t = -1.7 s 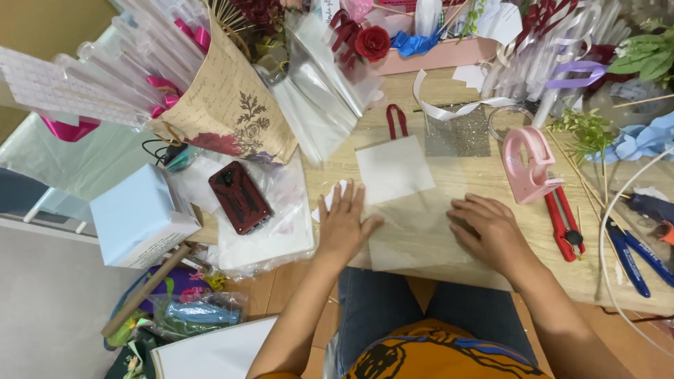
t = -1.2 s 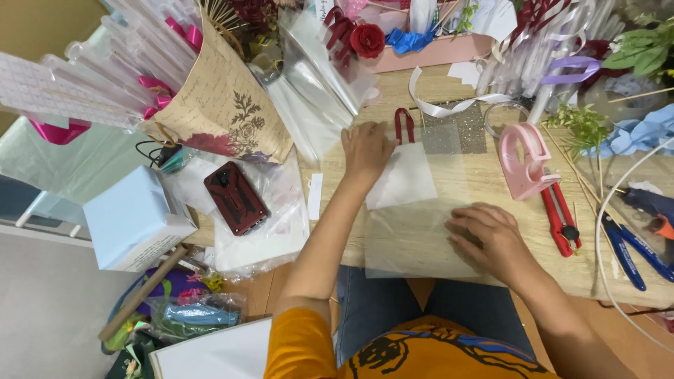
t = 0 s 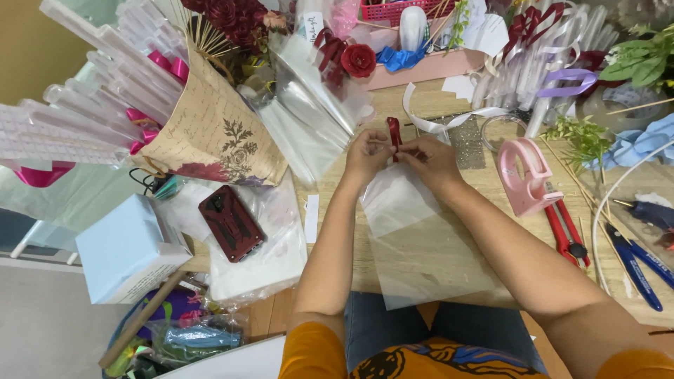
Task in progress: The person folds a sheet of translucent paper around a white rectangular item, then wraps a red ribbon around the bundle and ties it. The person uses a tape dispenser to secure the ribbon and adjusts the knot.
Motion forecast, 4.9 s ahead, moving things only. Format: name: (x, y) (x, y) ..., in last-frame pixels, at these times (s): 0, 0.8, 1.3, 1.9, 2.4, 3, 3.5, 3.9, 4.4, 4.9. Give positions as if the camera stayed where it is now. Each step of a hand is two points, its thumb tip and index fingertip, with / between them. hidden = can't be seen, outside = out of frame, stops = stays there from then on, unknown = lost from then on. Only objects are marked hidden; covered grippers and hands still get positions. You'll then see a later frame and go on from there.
right hand: (400, 152)/(400, 147) (404, 149)/(404, 149) (410, 143)/(408, 137) (403, 149)/(401, 142) (413, 137)/(415, 136) (458, 112)/(446, 126) (436, 119)/(434, 119) (420, 129)/(422, 133) (501, 99)/(488, 107) (553, 55)/(531, 67)

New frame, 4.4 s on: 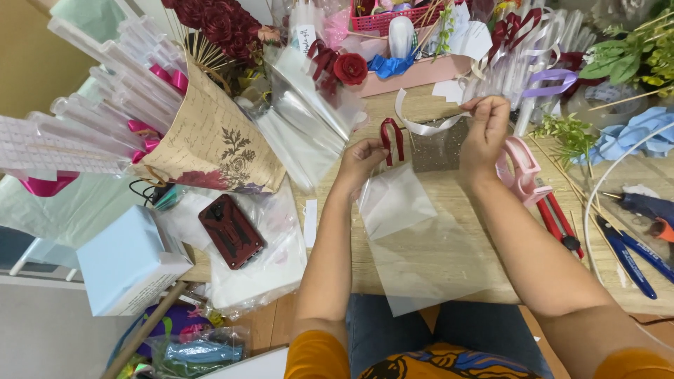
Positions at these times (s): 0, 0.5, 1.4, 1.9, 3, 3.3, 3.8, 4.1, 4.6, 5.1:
translucent plastic sheet: (424, 236) (421, 237) (417, 231) (405, 216) (410, 216) (411, 219) stops
dark red ribbon loop: (392, 140) (385, 140) (397, 140) (403, 122) (411, 124) (410, 128) stops
left hand: (389, 153)/(388, 143) (380, 153)/(382, 146) (394, 158)/(390, 149) (363, 138)/(356, 126) (410, 149)/(406, 139) (408, 147)/(406, 143) (391, 137)/(390, 138) (405, 148)/(400, 143) (403, 140)/(400, 150) (392, 143)/(391, 141)
right hand: (488, 101)/(476, 109) (533, 57)/(514, 69) (411, 153)/(412, 151) (429, 140)/(425, 134) (422, 148)/(415, 131) (418, 148)/(414, 136) stops

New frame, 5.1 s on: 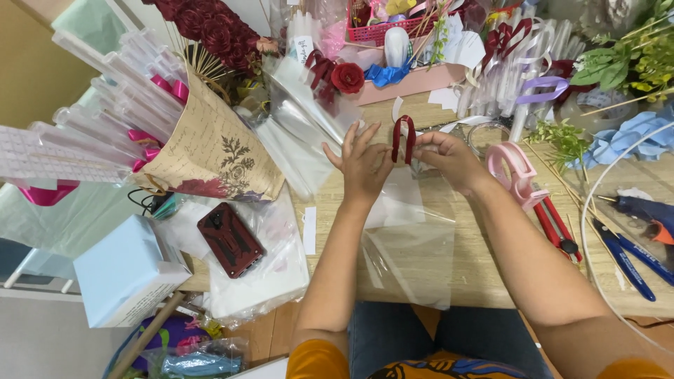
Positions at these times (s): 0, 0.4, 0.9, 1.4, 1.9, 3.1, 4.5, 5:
translucent plastic sheet: (408, 230) (409, 229) (410, 232) (406, 228) (409, 228) (408, 211) (413, 224) (412, 224)
dark red ribbon loop: (403, 138) (404, 138) (404, 140) (407, 136) (405, 135) (404, 118) (389, 151) (389, 151)
left hand: (389, 151)/(388, 149) (398, 153)/(401, 152) (400, 149)/(397, 154) (375, 144)/(362, 140) (406, 155)/(403, 150) (374, 143)/(361, 129) (396, 304)/(397, 293) (378, 286)/(385, 279)
right hand: (414, 155)/(410, 144) (413, 157)/(410, 144) (414, 158)/(409, 145) (417, 151)/(414, 139) (414, 156)/(410, 143) (422, 141)/(430, 119) (461, 305)/(455, 275) (464, 286)/(458, 280)

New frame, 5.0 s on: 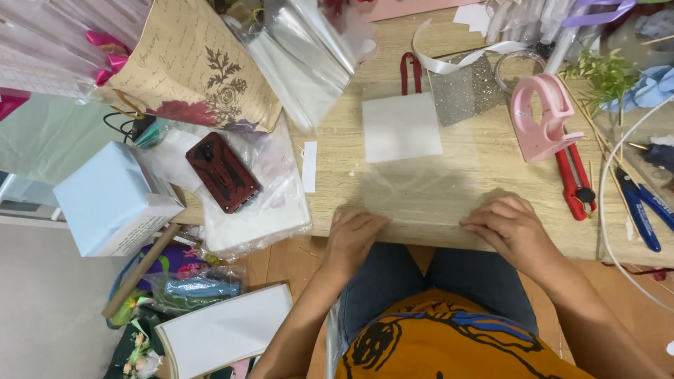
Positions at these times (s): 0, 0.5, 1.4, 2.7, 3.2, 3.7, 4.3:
translucent plastic sheet: (421, 163) (420, 162) (419, 156) (418, 146) (417, 151) stops
left hand: (378, 227)/(387, 220) (373, 228)/(384, 227) (377, 229)/(379, 224) (375, 213)/(375, 213) (377, 224)/(377, 223) (379, 223)/(373, 231) (403, 230)/(402, 227)
right hand: (469, 230)/(464, 223) (474, 230)/(465, 223) (479, 228)/(475, 220) (477, 209)/(482, 207) (481, 219)/(482, 217) (470, 218)/(481, 218) (452, 228)/(449, 217)

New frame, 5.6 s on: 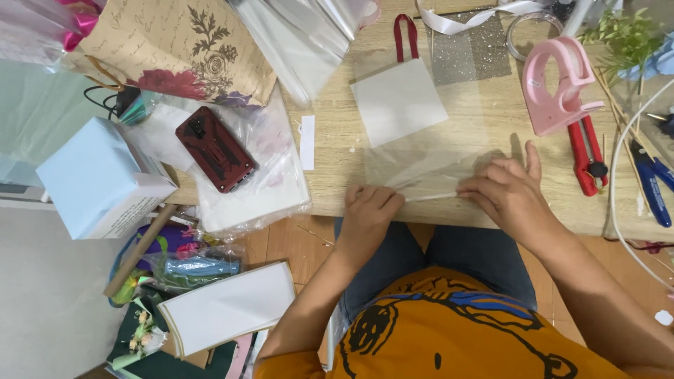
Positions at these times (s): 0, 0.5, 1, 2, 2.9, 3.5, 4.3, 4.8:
left hand: (395, 202)/(401, 203) (378, 196)/(393, 200) (376, 198)/(391, 199) (372, 184)/(391, 192) (408, 192)/(414, 195) (410, 184)/(412, 185) stops
right hand: (466, 190)/(466, 186) (475, 186)/(463, 190) (472, 193)/(470, 187) (467, 187)/(467, 182) (466, 186)/(468, 184) (455, 185)/(451, 180) (453, 188)/(451, 183) (448, 181)/(448, 176)

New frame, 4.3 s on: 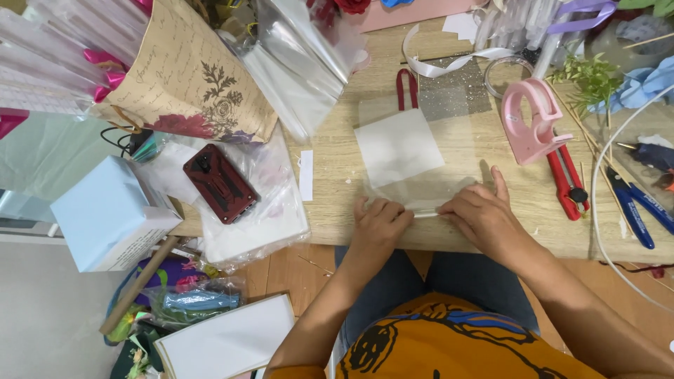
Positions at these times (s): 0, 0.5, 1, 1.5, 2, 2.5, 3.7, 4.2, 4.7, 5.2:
translucent plastic sheet: (417, 155) (417, 153) (417, 150) (417, 146) (417, 149) (417, 175) (414, 170) (415, 165) (413, 160) (413, 156)
left hand: (407, 217)/(407, 221) (406, 214)/(406, 216) (405, 206)/(406, 208) (403, 195)/(405, 199) (402, 199)/(405, 200) (410, 228)/(411, 232) (402, 213)/(406, 212) (402, 206)/(406, 206) (399, 195)/(404, 194) (399, 192)/(403, 186)
right hand: (445, 216)/(443, 211) (440, 209)/(439, 205) (440, 203)/(438, 198) (435, 194)/(434, 190) (435, 198)/(435, 191) (435, 216)/(425, 197) (439, 214)/(438, 207) (440, 206)/(436, 200) (437, 197)/(434, 191) (438, 187)/(436, 181)

